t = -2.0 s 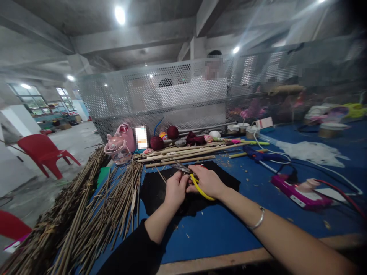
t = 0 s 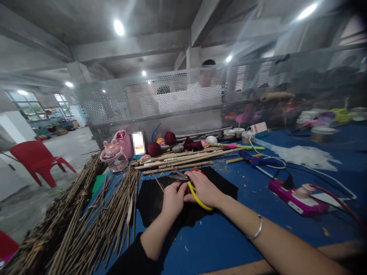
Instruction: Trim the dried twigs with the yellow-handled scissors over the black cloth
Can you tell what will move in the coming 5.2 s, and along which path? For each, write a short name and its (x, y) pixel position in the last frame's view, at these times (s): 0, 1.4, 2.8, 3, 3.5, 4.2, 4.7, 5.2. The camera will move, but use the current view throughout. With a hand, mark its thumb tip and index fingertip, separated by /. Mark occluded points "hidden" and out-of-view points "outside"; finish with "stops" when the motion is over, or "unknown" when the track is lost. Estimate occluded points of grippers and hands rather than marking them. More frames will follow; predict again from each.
yellow-handled scissors: (189, 183) (217, 160) (199, 167) (198, 166) (210, 159) (199, 167) (193, 175) (192, 178)
short dried twig: (181, 182) (205, 206) (177, 181) (177, 182) (178, 181) (182, 177) (178, 177) (177, 178)
left hand: (186, 184)/(190, 187) (199, 223)/(196, 218) (181, 182)/(178, 194) (182, 182)/(180, 194) (182, 182)/(179, 194) (187, 183)/(188, 180) (183, 180)/(184, 178) (183, 181)/(182, 176)
right hand: (184, 198)/(184, 175) (211, 159)/(209, 156) (200, 172)/(197, 162) (201, 171)/(196, 164) (213, 163)/(209, 155) (200, 171)/(195, 162) (191, 179)/(188, 171) (193, 184)/(189, 173)

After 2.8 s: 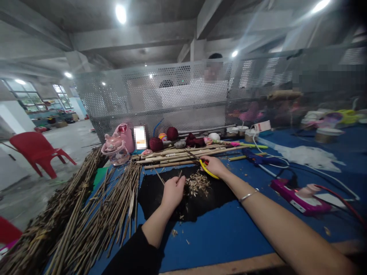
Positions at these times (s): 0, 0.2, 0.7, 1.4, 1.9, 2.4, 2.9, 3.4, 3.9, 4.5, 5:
yellow-handled scissors: (201, 163) (200, 162) (212, 155) (201, 163) (196, 171) (194, 173) (193, 177) stops
left hand: (184, 177)/(180, 188) (185, 177)/(182, 189) (185, 178)/(181, 189) (190, 179)/(191, 175) (186, 175)/(187, 174) (187, 176)/(185, 172) (191, 180)/(192, 179) (193, 181)/(194, 177) (190, 180)/(191, 181) (191, 181)/(191, 177) (188, 179)/(188, 175)
right hand: (202, 168)/(199, 158) (202, 167)/(198, 160) (215, 160)/(211, 152) (203, 167)/(198, 158) (194, 175)/(191, 167) (196, 180)/(192, 169) (194, 182)/(189, 171) (194, 181)/(189, 171) (195, 181)/(190, 169) (194, 181)/(189, 172) (194, 181)/(188, 175)

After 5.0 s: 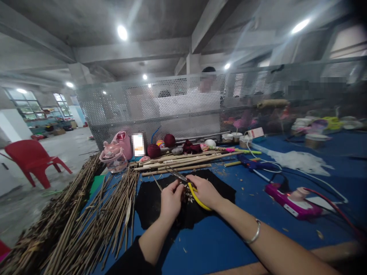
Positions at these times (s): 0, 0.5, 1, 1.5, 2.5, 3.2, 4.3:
left hand: (184, 184)/(185, 180) (187, 184)/(189, 188) (187, 184)/(189, 190) (186, 184)/(188, 186) (185, 185)/(188, 191) (187, 187)/(190, 193) (185, 186)/(188, 190)

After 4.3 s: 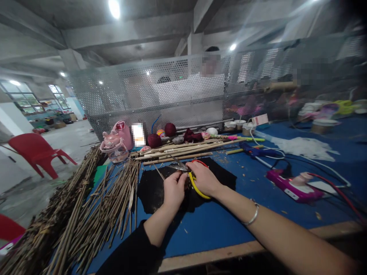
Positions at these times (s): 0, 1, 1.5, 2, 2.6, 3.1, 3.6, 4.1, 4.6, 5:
left hand: (187, 174)/(189, 178) (184, 173)/(187, 176) (187, 173)/(190, 179) (186, 173)/(189, 174) (186, 172)/(189, 177) (185, 167)/(183, 166) (185, 172)/(186, 168) stops

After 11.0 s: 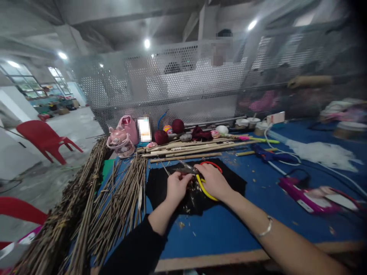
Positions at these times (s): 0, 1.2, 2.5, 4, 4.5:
left hand: (191, 175)/(190, 177) (193, 172)/(193, 173) (190, 172)/(194, 172) (190, 174)/(191, 169) (192, 175)/(194, 178)
right hand: (202, 178)/(194, 168) (194, 175)/(191, 165) stops

